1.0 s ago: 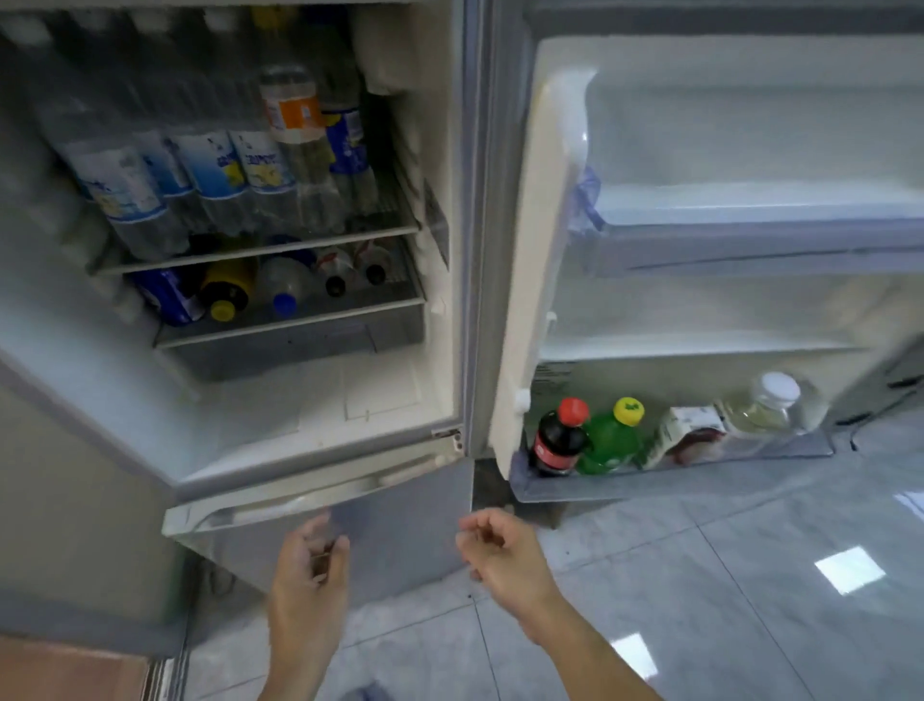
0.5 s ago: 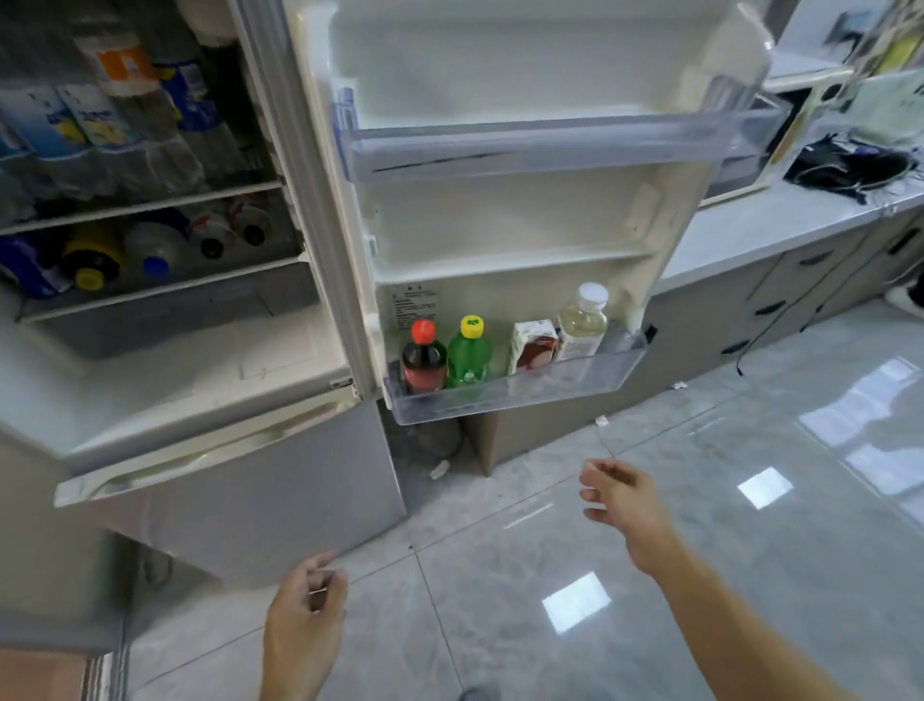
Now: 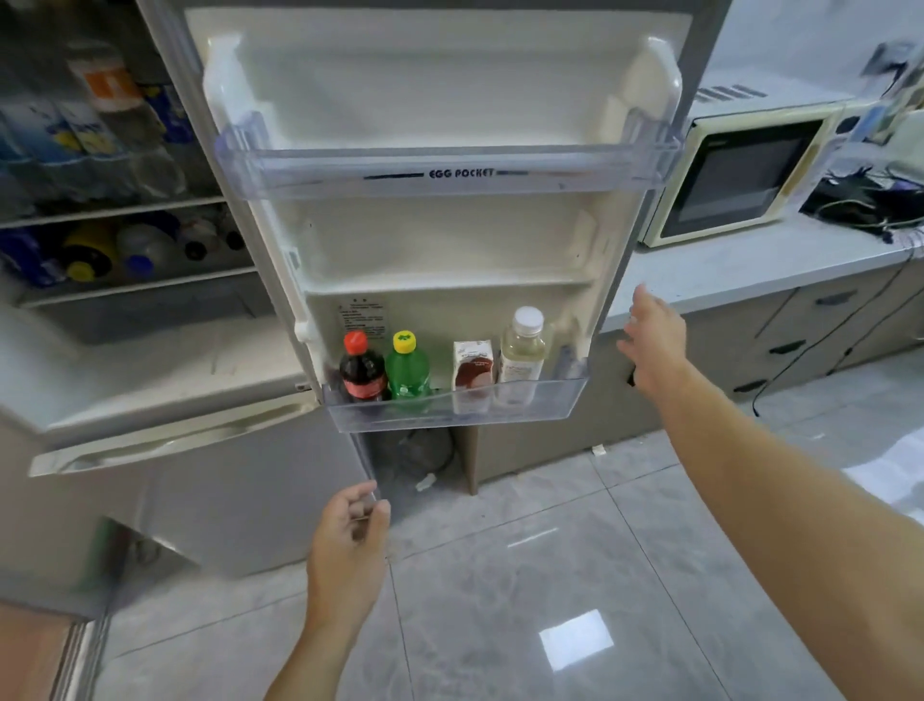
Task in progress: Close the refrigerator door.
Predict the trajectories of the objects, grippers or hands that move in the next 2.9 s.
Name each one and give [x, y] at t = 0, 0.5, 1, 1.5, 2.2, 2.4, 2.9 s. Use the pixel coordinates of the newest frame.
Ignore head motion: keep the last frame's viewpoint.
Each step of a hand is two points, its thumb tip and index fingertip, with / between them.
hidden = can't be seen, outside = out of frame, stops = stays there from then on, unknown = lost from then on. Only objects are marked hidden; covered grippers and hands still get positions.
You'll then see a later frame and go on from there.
silver upper refrigerator door: [445, 220] [456, 229] [410, 346] [35, 499] [28, 315] [40, 292] [60, 254]
left hand: [382, 502]/[379, 488] [410, 507]/[402, 486] [411, 593]/[397, 569] outside outside outside outside
right hand: [637, 286]/[624, 299] [664, 210]/[632, 233] [628, 457]/[623, 443] outside outside outside outside

